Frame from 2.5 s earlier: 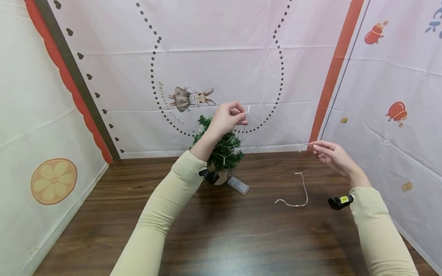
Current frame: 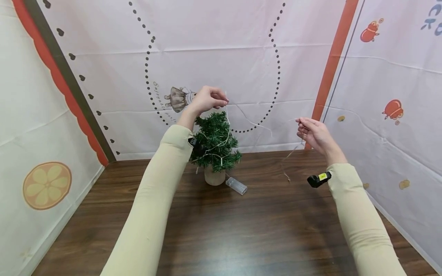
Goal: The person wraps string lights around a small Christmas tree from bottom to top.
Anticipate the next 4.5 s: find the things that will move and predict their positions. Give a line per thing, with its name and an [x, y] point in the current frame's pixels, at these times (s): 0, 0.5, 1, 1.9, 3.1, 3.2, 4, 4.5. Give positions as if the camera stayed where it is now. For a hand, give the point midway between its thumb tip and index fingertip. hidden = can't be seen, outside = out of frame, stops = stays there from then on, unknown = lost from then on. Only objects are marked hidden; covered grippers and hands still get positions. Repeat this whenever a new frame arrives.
white wire string lights: [229, 126] [228, 130] [228, 131] [228, 131] [229, 132] [229, 132] [221, 129] [221, 133]
left hand: [224, 102] [218, 107] [212, 107] [208, 102] [194, 106] [192, 108] [187, 124] [193, 131]
right hand: [297, 120] [295, 112] [292, 104] [286, 92] [259, 97] [256, 100] [246, 124] [261, 130]

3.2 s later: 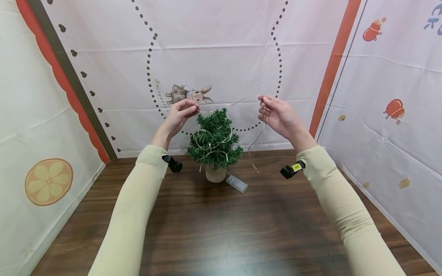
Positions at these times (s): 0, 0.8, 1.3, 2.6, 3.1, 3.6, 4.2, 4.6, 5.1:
white wire string lights: [230, 130] [222, 127] [223, 131] [243, 138] [251, 137] [249, 135] [230, 129] [230, 128] [227, 128]
left hand: [193, 106] [188, 121] [194, 129] [245, 117] [264, 125] [257, 122] [229, 94] [219, 93] [215, 98]
right hand: [258, 98] [248, 122] [262, 128] [268, 123] [267, 125] [270, 128] [304, 123] [300, 123] [283, 116]

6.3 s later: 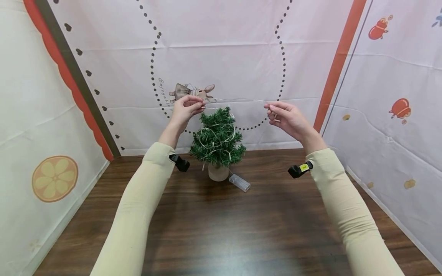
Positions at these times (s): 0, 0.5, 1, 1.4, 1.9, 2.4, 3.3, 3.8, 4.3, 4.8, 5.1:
left hand: [199, 101] [199, 103] [191, 109] [190, 122] [198, 129] [201, 125] [204, 113] stops
right hand: [265, 107] [260, 107] [258, 111] [259, 123] [263, 130] [262, 126] [251, 126] [248, 128] [241, 128] [233, 132] [232, 136]

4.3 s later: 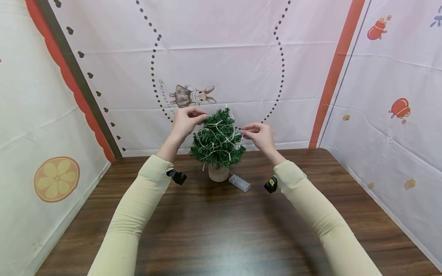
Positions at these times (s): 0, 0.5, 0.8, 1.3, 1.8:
right hand: [240, 129] [233, 132] [231, 137] [231, 140] [231, 143]

